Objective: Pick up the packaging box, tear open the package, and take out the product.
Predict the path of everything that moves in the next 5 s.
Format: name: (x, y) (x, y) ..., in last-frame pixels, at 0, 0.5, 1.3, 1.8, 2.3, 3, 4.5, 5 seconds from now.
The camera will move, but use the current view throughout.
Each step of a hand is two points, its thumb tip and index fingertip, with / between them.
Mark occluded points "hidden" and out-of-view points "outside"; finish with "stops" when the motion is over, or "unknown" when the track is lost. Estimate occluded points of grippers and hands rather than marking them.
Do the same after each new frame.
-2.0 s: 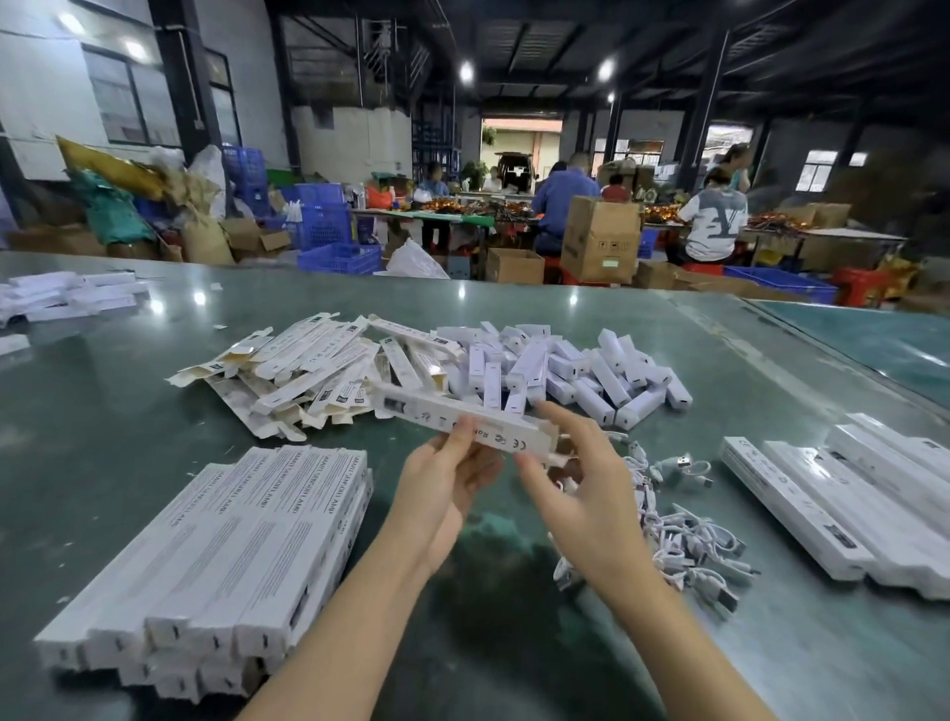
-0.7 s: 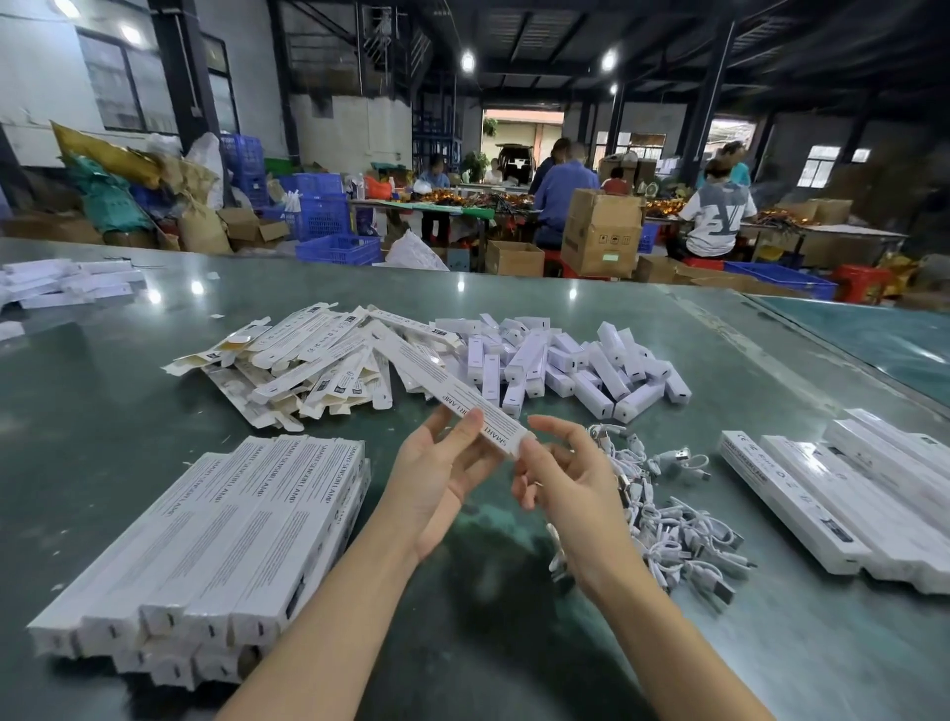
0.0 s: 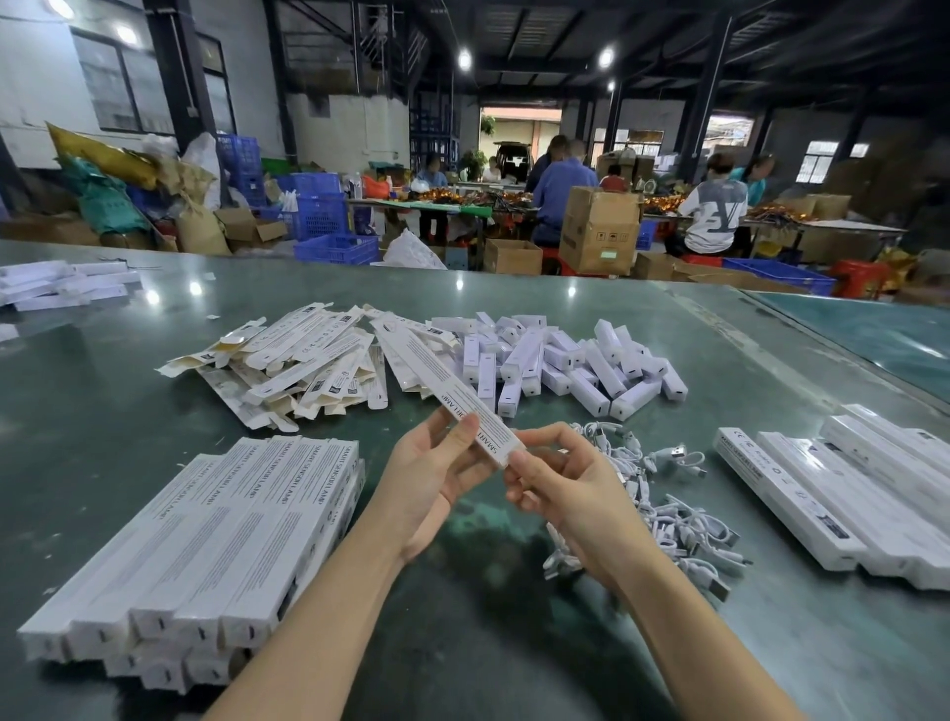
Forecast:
long white printed packaging box: (450, 391) (445, 366) (497, 424) (363, 395) (403, 390) (392, 390) (427, 396) (449, 412)
white stick-shaped lamp: (509, 397) (509, 397) (509, 397) (509, 397) (526, 409) (550, 428) (561, 433) (544, 430)
left hand: (478, 418)/(487, 408) (478, 419)/(467, 388) (499, 406)/(525, 467) (401, 399)/(409, 420) (427, 399)/(430, 416) (423, 393)/(434, 411) (460, 405)/(476, 414) (481, 409)/(507, 422)
right hand: (509, 458)/(505, 444) (502, 462)/(516, 426) (519, 453)/(536, 416) (489, 415)/(492, 390) (483, 418)/(483, 403) (594, 422)/(582, 431) (606, 423)/(597, 425) (545, 432)/(567, 408)

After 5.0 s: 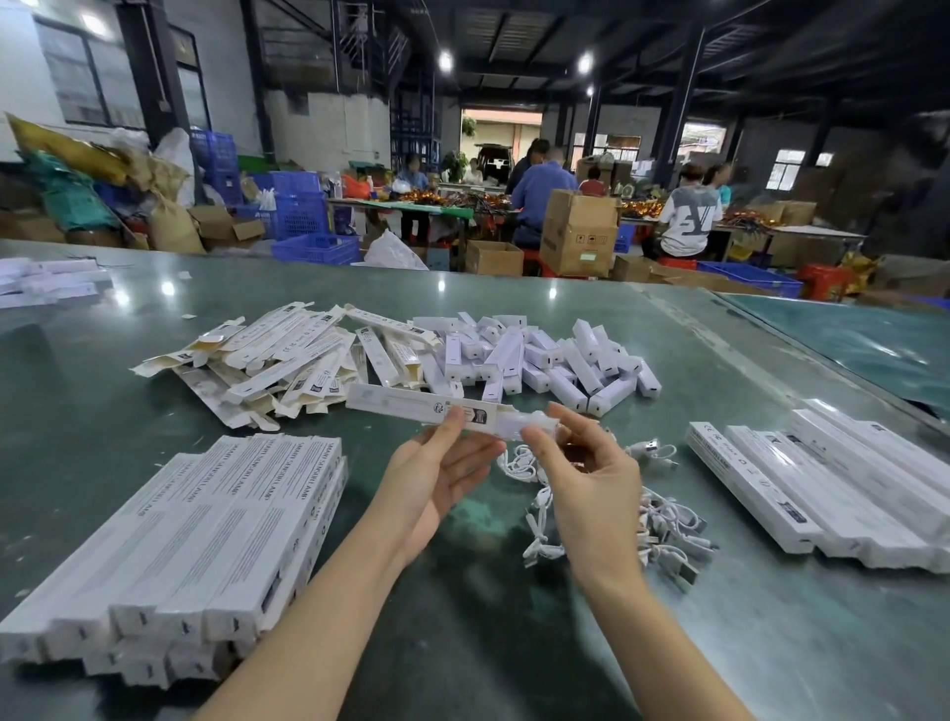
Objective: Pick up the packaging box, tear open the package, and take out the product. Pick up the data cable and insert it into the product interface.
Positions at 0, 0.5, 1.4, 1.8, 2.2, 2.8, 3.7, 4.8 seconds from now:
long white printed packaging box: (430, 409) (449, 405) (434, 410) (463, 414) (467, 421) (455, 418) (443, 417) (453, 418)
coiled white USB cable: hidden hidden (596, 528) (546, 444) (518, 446) (528, 442) (547, 420) (531, 439)
left hand: (461, 406)/(487, 418) (479, 410)/(509, 429) (448, 403)/(460, 427) (468, 405)/(497, 434) (469, 411)/(509, 432) (454, 404)/(496, 426) (449, 411)/(480, 425) (480, 416)/(514, 434)
right hand: (524, 427)/(544, 404) (485, 452)/(474, 451) (591, 525)/(599, 507) (550, 432)/(552, 423) (527, 437)/(520, 429) (549, 412)/(515, 431) (558, 415)/(561, 416) (513, 442)/(520, 456)

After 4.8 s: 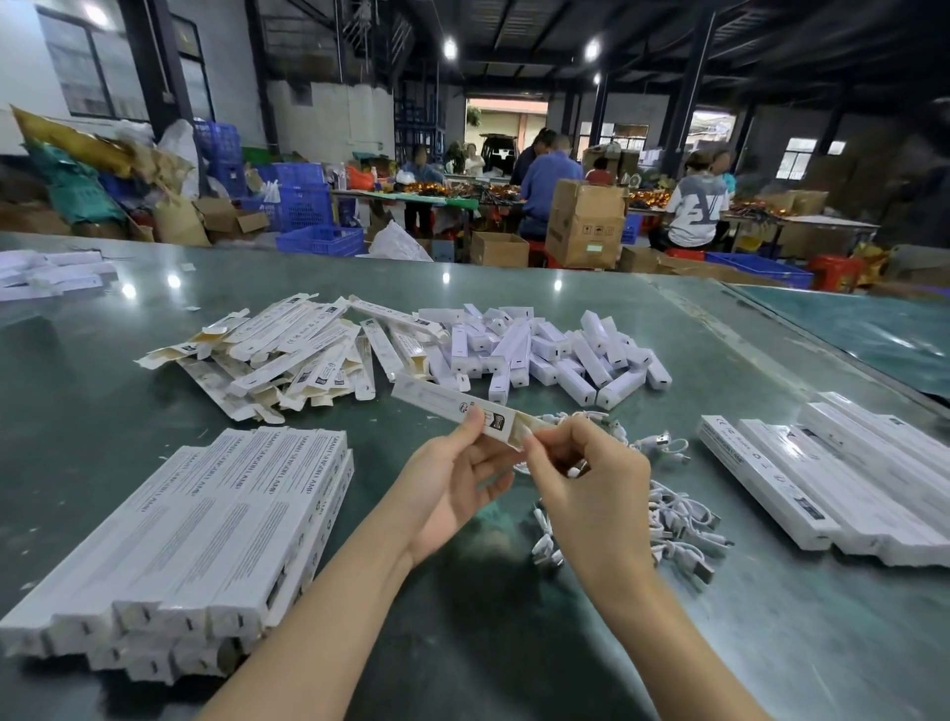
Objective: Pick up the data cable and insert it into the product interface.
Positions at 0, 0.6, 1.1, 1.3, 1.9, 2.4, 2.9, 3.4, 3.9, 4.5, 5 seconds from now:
long white printed packaging box: (460, 410) (460, 411) (459, 411) (460, 411) (458, 417) (441, 403) (451, 407) (457, 403) (508, 402) (505, 413) (509, 422)
left hand: (488, 409)/(523, 427) (494, 416)/(527, 432) (488, 408)/(523, 428) (492, 408)/(529, 428) (497, 417)/(530, 430) (483, 411)/(505, 419) (492, 418)/(517, 425) (497, 426)/(517, 425) (437, 382)/(461, 378) (410, 379)/(423, 376) (419, 393)/(438, 380)
right hand: (522, 435)/(529, 449) (518, 444)/(515, 440) (526, 441)/(541, 421) (530, 438)/(529, 432) (534, 443)/(533, 442) (524, 433)/(518, 406) (527, 439)/(527, 416) (526, 445)/(528, 425) (574, 428)/(572, 415) stops

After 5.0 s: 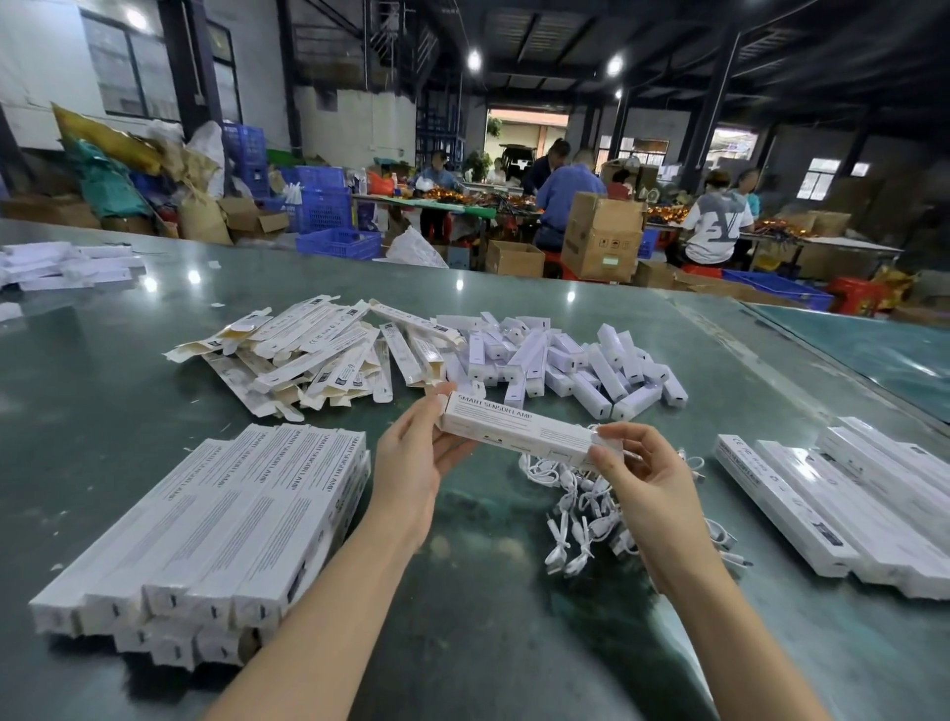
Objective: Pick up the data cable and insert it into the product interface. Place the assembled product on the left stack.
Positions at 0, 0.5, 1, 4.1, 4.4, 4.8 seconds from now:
long white printed packaging box: (527, 431) (529, 438) (530, 437) (292, 543) stops
long white printed packaging box: hidden hidden hidden (264, 320) (356, 364) (440, 394)
left hand: (439, 398)/(457, 385) (445, 395)/(456, 385) (455, 410)/(461, 389) unknown
right hand: (590, 444)/(594, 431) (580, 458)/(576, 445) (581, 462)/(573, 449) (264, 318)/(289, 326) (468, 361)/(438, 342) (506, 422)/(476, 402)

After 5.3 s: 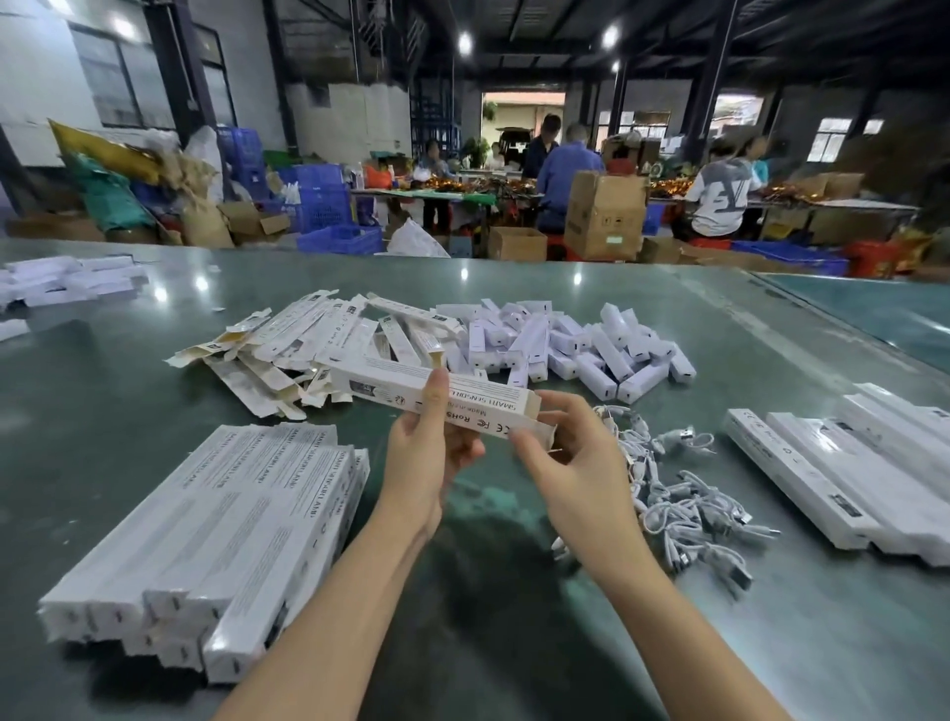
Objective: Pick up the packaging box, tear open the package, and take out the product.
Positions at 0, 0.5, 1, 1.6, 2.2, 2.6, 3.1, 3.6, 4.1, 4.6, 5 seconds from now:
long white printed packaging box: (438, 397) (454, 393) (455, 407) (454, 410) (448, 391) (453, 394) (456, 388) (482, 392) (496, 402) (422, 398) (410, 394)
left hand: (444, 371)/(473, 394) (476, 387)/(498, 402) (481, 408)/(495, 418) (481, 412)/(497, 425) (477, 401)/(490, 409) (478, 401)/(486, 406) (482, 401)/(491, 409) (459, 412)/(455, 371) (458, 421)/(437, 367) (438, 393)/(455, 414) (418, 387)/(450, 413)
right hand: (514, 430)/(523, 397) (517, 435)/(529, 423) (522, 441)/(531, 446) (537, 433)/(532, 427) (522, 436)/(514, 427) (524, 436)/(517, 431) (523, 437)/(518, 433) (509, 423)/(577, 346) (507, 443)/(517, 392) (499, 407)/(516, 361) (483, 402)/(503, 387)

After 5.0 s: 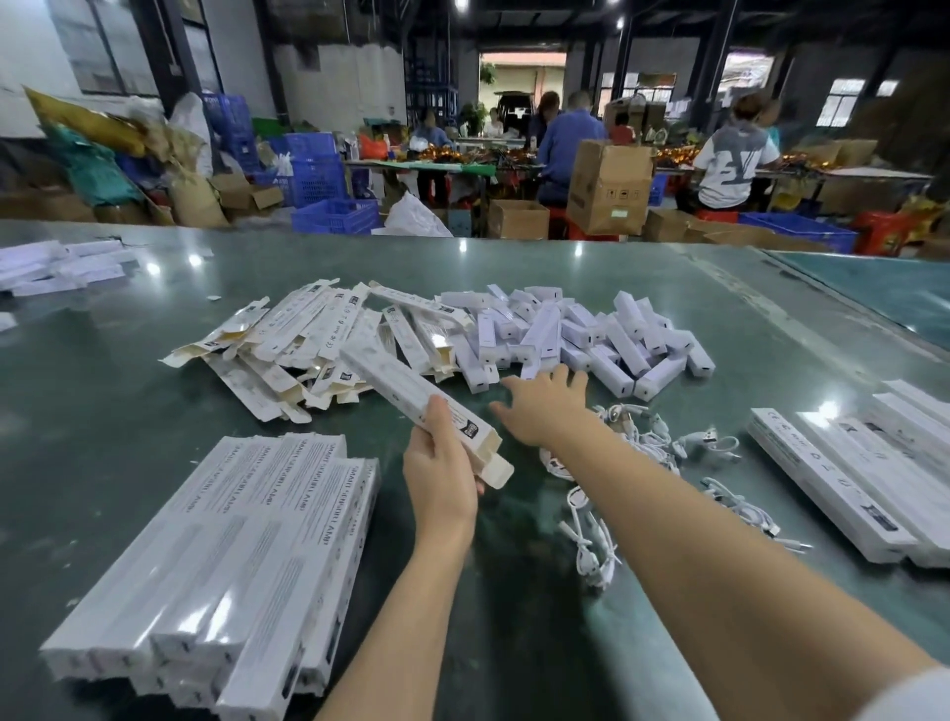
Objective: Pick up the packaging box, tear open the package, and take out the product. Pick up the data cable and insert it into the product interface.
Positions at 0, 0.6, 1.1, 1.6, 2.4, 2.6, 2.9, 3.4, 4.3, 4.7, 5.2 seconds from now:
long white printed packaging box: (420, 401) (448, 407) (438, 403) (450, 407) (475, 407) (494, 411) (481, 409) (452, 409) (469, 390) (472, 395) (467, 403)
white stick-shaped lamp: (551, 381) (583, 382) (566, 437) (582, 420) hidden hidden hidden hidden hidden hidden hidden
coiled white USB cable: hidden hidden hidden hidden hidden hidden hidden (597, 483) (568, 435) (502, 482) (499, 494)
left hand: (429, 395)/(462, 420) (465, 399)/(465, 410) (457, 397)/(465, 407) (472, 400)/(480, 403) (499, 400)/(513, 404) (520, 408)/(531, 413) (507, 406)/(514, 406) (474, 399)/(475, 398) (443, 386)/(483, 383) (454, 388)/(499, 393) (455, 391)/(492, 395)
right hand: (494, 402)/(514, 384) (621, 354)/(622, 372) (602, 407)/(597, 417) (619, 404)/(620, 411) (547, 440)/(524, 436) (542, 451)/(517, 443) (580, 415)/(573, 425) (575, 465)/(581, 476) (584, 419)/(578, 422) (510, 470)/(504, 467) (509, 492)/(513, 496)

